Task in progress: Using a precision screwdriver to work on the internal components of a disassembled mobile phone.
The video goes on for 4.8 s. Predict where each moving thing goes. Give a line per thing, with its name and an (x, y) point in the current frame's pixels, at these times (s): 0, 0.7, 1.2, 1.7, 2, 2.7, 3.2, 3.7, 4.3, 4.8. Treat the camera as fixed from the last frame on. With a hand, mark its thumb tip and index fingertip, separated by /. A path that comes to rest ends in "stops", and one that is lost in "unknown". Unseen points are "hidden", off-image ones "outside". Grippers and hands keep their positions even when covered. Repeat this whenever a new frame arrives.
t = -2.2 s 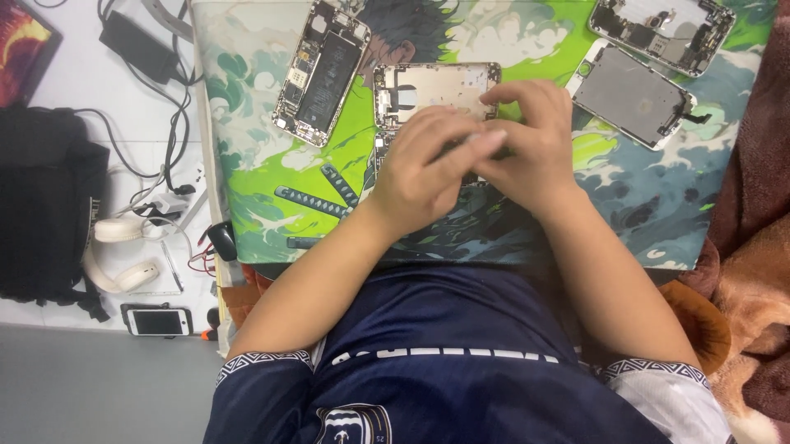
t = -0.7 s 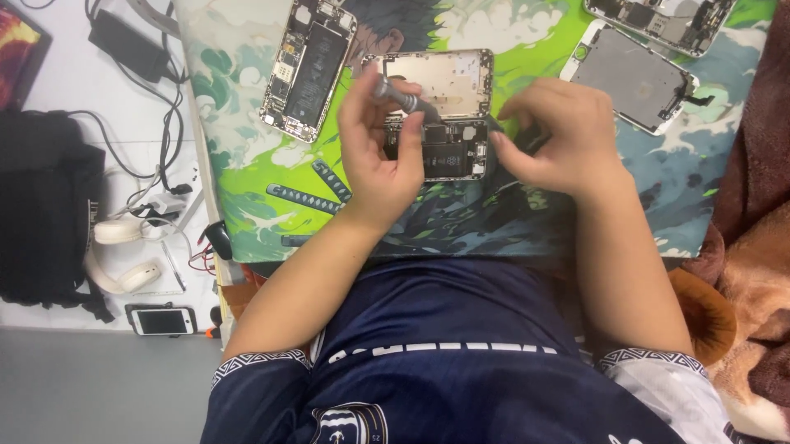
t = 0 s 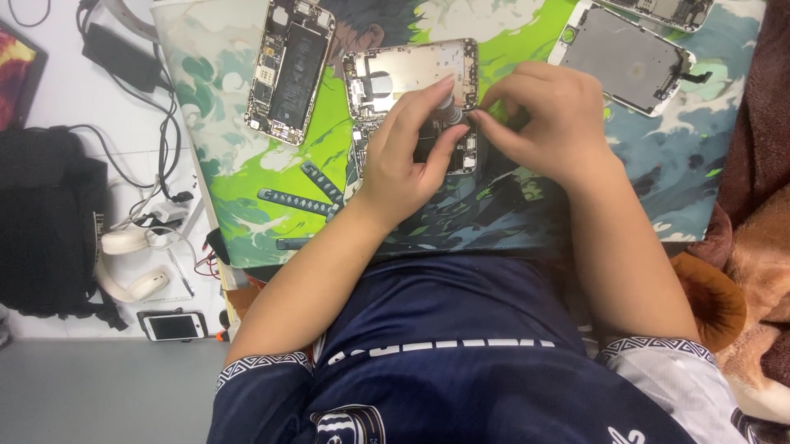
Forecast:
gray precision screwdriver: (448, 111) (451, 112) (450, 114) (451, 115) (453, 116) (453, 116) (445, 116) (444, 119) (417, 106) (410, 97)
left hand: (462, 128)/(449, 87) (465, 127)/(453, 87) (464, 128)/(454, 90) (464, 128)/(454, 91) (465, 128)/(457, 92) (465, 130)/(458, 92) (457, 128)/(441, 94) (456, 129)/(436, 87) (425, 116)/(390, 67) (700, 137)/(703, 59)
right hand: (475, 106)/(491, 113) (477, 106)/(490, 113) (476, 107)/(490, 112) (475, 107)/(490, 113) (476, 107)/(489, 114) (475, 106)/(489, 113) (478, 132)/(473, 124) (468, 136)/(472, 132) (494, 145)/(490, 129) (391, 201)/(388, 198)

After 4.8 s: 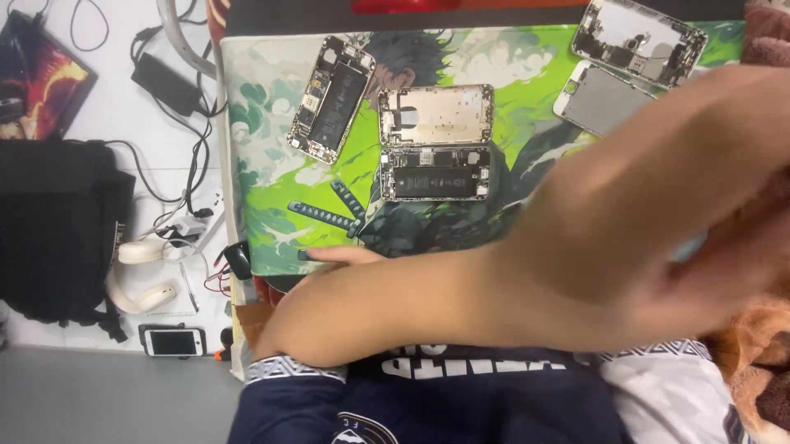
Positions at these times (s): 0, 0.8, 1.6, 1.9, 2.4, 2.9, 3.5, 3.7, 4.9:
gray precision screwdriver: (447, 129) (441, 110) (474, 152) (482, 157) (481, 157) (488, 161) hidden hidden hidden
left hand: (682, 167)/(678, 106) (461, 132)/(428, 75) (483, 167)/(478, 137) (487, 168)/(485, 142) (486, 168)/(485, 142) (487, 171)/(497, 149) (516, 188)/(526, 184) (509, 180)/(514, 186) (503, 177)/(520, 187)
right hand: (410, 224)/(407, 222) (417, 297)/(395, 321) (488, 152)/(500, 145) (487, 149)/(498, 146) (489, 148)/(499, 148) (493, 148)/(500, 151) (498, 148)/(511, 155) (492, 147)/(507, 154) (490, 143)/(527, 156)

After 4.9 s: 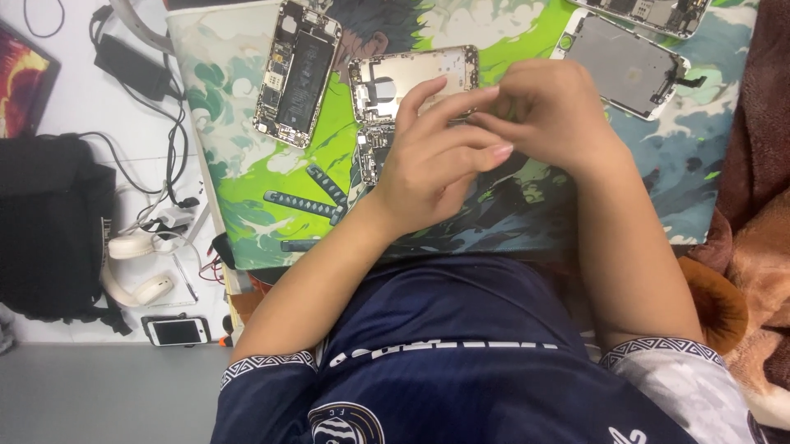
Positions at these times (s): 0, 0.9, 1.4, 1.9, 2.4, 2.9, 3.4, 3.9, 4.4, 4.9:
gray precision screwdriver: hidden (370, 64) (389, 68) (400, 70) (404, 81) (428, 96) (435, 106) (463, 141) (466, 139) hidden
left hand: (487, 150)/(506, 160) (392, 86)/(338, 36) (409, 90)/(371, 43) (418, 92)/(384, 47) (422, 103)/(382, 58) (444, 117)/(415, 72) (449, 122)/(430, 85) (470, 153)/(466, 125) (472, 153)/(469, 123) (501, 169)/(503, 171)
right hand: (476, 109)/(517, 121) (447, 184)/(455, 112) (442, 178)/(454, 106) (447, 180)/(457, 110) (445, 138)/(462, 91) (456, 112)/(458, 111) (458, 122)/(461, 105) (481, 117)/(494, 112) stops

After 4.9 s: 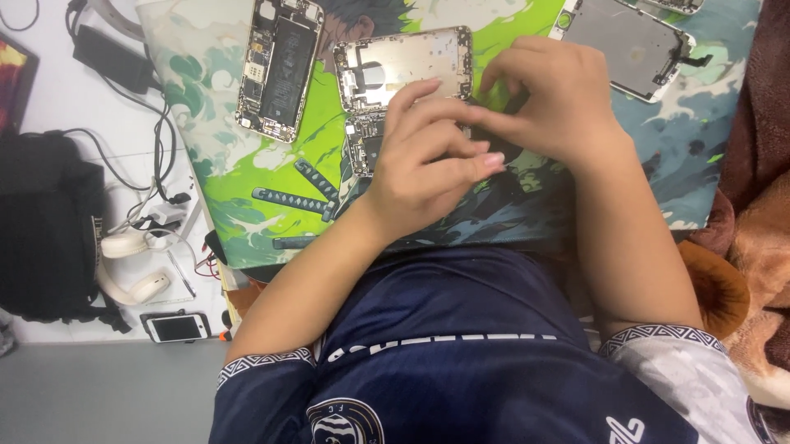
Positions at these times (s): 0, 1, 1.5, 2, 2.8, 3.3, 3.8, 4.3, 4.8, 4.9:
gray precision screwdriver: hidden hidden (345, 54) (370, 65) (426, 101) (401, 98) (458, 136) (461, 140) hidden hidden
left hand: (497, 161)/(500, 163) (483, 155)/(513, 137) (364, 68)/(308, 19) (389, 84)/(354, 40) (439, 114)/(421, 86) (428, 119)/(385, 74) (465, 152)/(461, 119) (466, 150)/(471, 122) (472, 175)/(493, 181) (477, 175)/(494, 181)
right hand: (470, 105)/(493, 96) (493, 108)/(495, 96) (463, 111)/(488, 98) (461, 108)/(483, 93) (450, 106)/(452, 109) (481, 91)/(490, 99) (483, 109)/(493, 112) stops

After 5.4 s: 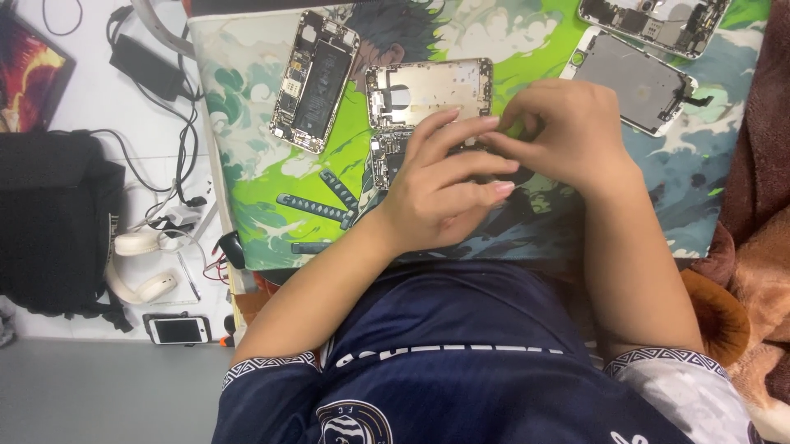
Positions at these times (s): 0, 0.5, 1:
left hand: (500, 190)/(508, 194) (497, 193)/(513, 190) (406, 101)/(362, 53)

